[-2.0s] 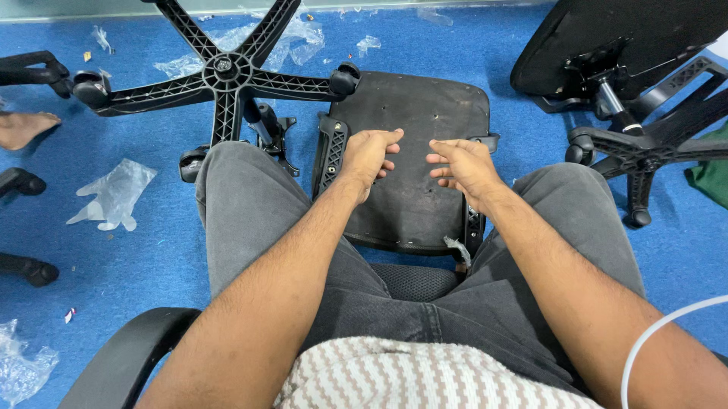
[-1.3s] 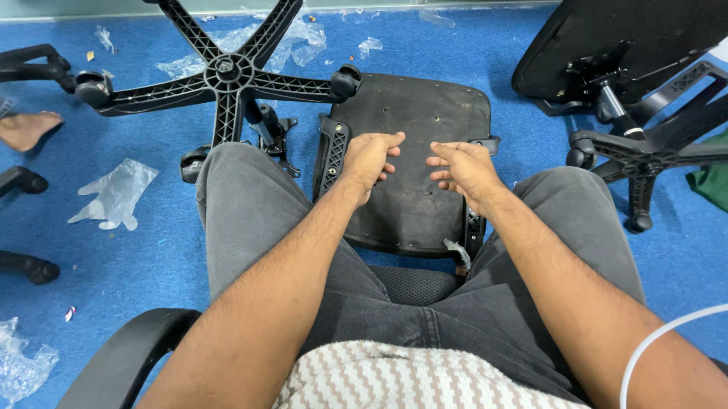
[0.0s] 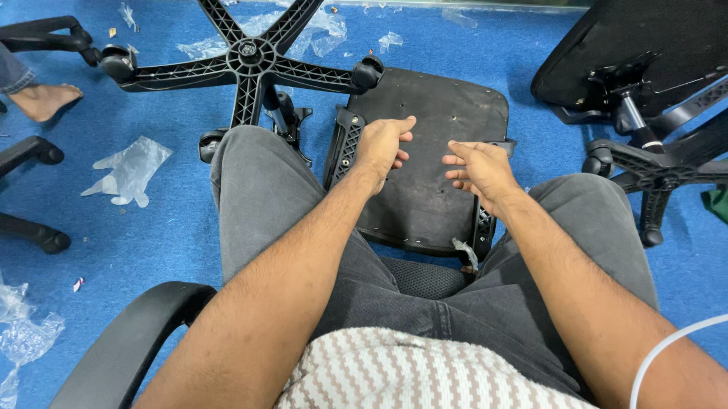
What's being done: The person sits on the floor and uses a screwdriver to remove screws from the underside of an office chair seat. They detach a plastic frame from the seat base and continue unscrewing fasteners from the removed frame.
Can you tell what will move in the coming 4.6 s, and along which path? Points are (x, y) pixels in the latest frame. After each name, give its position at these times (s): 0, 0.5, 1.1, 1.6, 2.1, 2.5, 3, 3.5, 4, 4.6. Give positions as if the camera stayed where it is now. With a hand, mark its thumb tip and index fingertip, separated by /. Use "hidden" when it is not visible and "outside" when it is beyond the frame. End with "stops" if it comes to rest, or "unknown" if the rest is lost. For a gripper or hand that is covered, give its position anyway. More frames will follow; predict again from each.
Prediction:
left hand: (411, 120)/(407, 131) (407, 117)/(404, 133) (369, 85)/(394, 107) (394, 102)/(413, 131) (367, 85)/(396, 119) (371, 98)/(387, 126) (372, 114)/(376, 133) (325, 130)/(337, 140) (347, 134)/(354, 143) (362, 119)/(369, 131)
right hand: (452, 144)/(451, 150) (453, 143)/(451, 150) (488, 110)/(455, 135) (467, 125)/(441, 150) (470, 127)/(445, 150) (460, 133)/(448, 150) (454, 143)/(453, 155) (453, 155)/(454, 166) (463, 146)/(458, 155) (523, 118)/(501, 136)

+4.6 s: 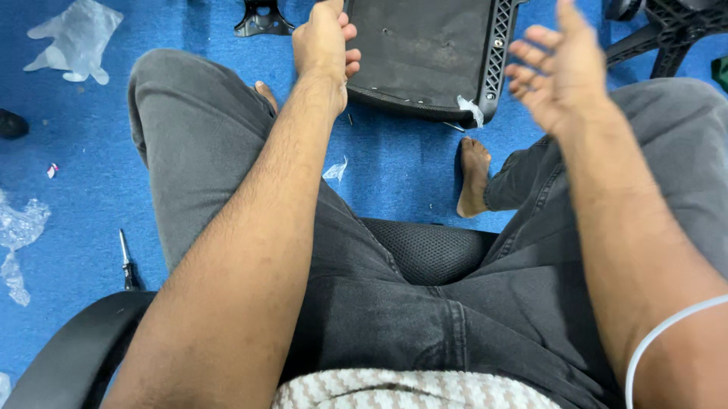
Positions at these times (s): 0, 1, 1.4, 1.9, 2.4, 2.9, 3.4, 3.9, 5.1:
black office chair seat with armrests: (419, 40) (419, 40) (419, 40) (419, 40) (424, 42) (445, 7) (448, 56) (457, 58) (378, 61)
left hand: outside/(346, 20) (412, 65)/(394, 89) (398, 80)/(388, 108) (367, 92)/(364, 115) (354, 81)/(359, 105) outside (404, 45)/(388, 56) (422, 35)/(406, 48) (358, 129)/(360, 133)
right hand: (567, 1)/(525, 31) (479, 128)/(477, 138) (462, 101)/(457, 114) (440, 108)/(436, 121) (459, 102)/(450, 119) (457, 109)/(449, 123) (436, 115)/(434, 120) (440, 132)/(466, 116) (430, 121)/(449, 133)

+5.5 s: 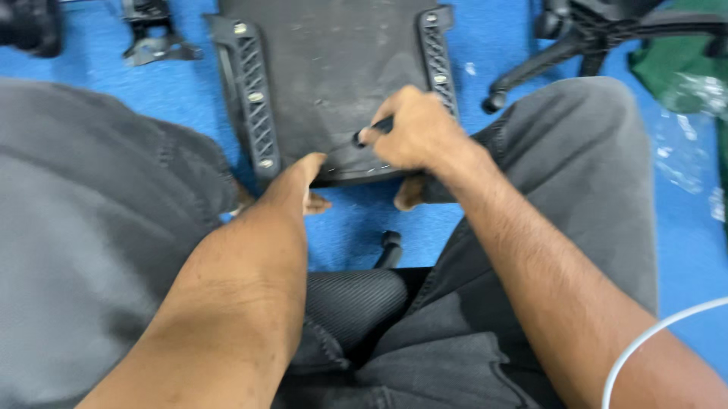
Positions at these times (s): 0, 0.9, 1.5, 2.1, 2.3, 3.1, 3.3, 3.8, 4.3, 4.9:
black office chair seat with armrests: (336, 77) (334, 93) (368, 84) (375, 76) (369, 75) (368, 80) stops
black-handled screwdriver: (366, 135) (351, 122) (366, 138) (380, 160) (369, 166) (351, 160) (349, 158) stops
left hand: (331, 151)/(322, 169) (266, 149)/(266, 157) (331, 162)/(321, 160) (326, 143)/(302, 148) (323, 143)/(294, 151) (326, 147)/(310, 152) (328, 144)/(310, 147) (329, 147)/(307, 149) (327, 148)/(310, 151) (325, 152)/(311, 149)
right hand: (364, 132)/(379, 118) (357, 123)/(370, 113) (373, 132)/(381, 115) (378, 149)/(387, 139) (369, 155)/(377, 140) (355, 153)/(360, 139) (355, 152)/(359, 137) (354, 152)/(358, 137) (355, 150)/(358, 135) (343, 132)/(375, 133)

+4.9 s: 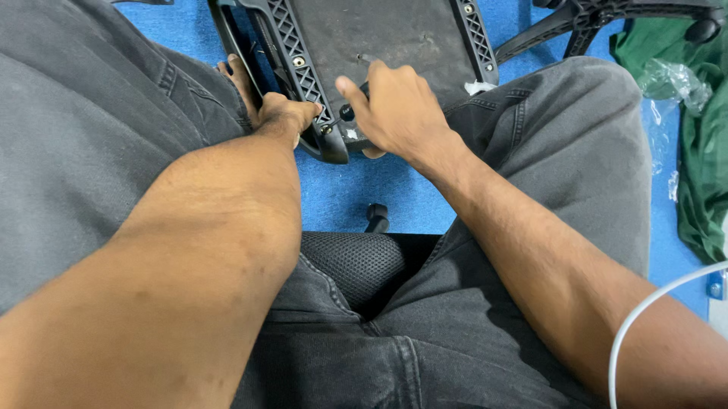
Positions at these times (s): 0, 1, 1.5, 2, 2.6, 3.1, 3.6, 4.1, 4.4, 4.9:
black office chair seat with armrests: (373, 43) (379, 29) (372, 25) (366, 28) (361, 32) (364, 23) (362, 21) (373, 20) stops
left hand: (316, 113)/(299, 108) (320, 107)/(325, 91) (330, 110)/(334, 90) (318, 92)/(313, 72) (301, 79)/(299, 81) (300, 87)/(298, 86) (302, 87)/(298, 88) (306, 93)/(302, 94) stops
right hand: (343, 88)/(376, 94) (339, 75)/(351, 88) (341, 66)/(368, 82) (330, 83)/(351, 61) (347, 105)/(359, 86) (346, 100)/(354, 69) (338, 89)/(353, 70) (351, 83)/(348, 55) (342, 93)/(353, 59) (349, 97)/(365, 60)

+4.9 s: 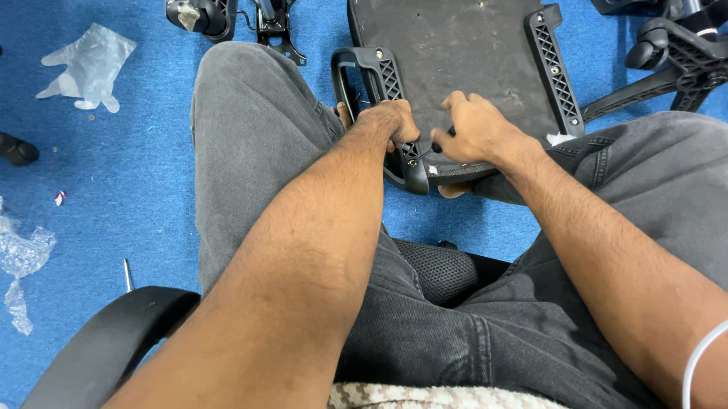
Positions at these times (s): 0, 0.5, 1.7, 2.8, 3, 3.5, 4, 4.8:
right hand: (442, 134)/(454, 106) (441, 139)/(447, 113) (441, 145)/(437, 86) (442, 141)/(450, 113) (433, 140)/(456, 114) (436, 119)/(453, 101) (432, 126)/(450, 97) (442, 128)/(467, 106)

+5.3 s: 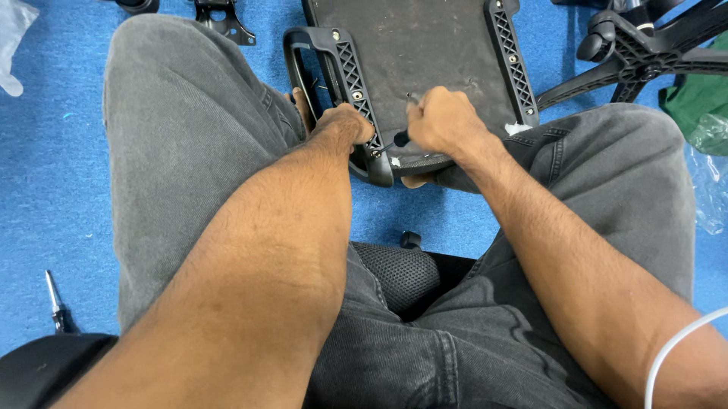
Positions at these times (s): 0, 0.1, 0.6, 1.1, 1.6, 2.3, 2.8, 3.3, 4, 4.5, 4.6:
black office chair seat with armrests: (420, 64) (418, 65) (418, 65) (417, 68) (417, 70) (416, 71) (404, 64) (405, 61) (404, 64) (398, 58) (397, 58)
black-handled screwdriver: (403, 137) (403, 137) (399, 140) (400, 143) (404, 134) (417, 132) (397, 129) (395, 124) stops
left hand: (367, 131)/(351, 135) (366, 130)/(351, 134) (371, 130)/(353, 134) (373, 130)/(354, 136) (375, 131)/(354, 139) (362, 123)/(348, 142) (363, 114)/(357, 140) (364, 118)/(358, 146) stops
right hand: (408, 118)/(422, 122) (411, 133)/(420, 106) (398, 126)/(423, 123) (406, 135)/(419, 129) (407, 133)/(419, 115) (422, 125)/(430, 113) (398, 120)/(408, 113) (398, 115)/(409, 107) (407, 112)/(419, 109) (406, 111)/(413, 105) (406, 111)/(412, 105)

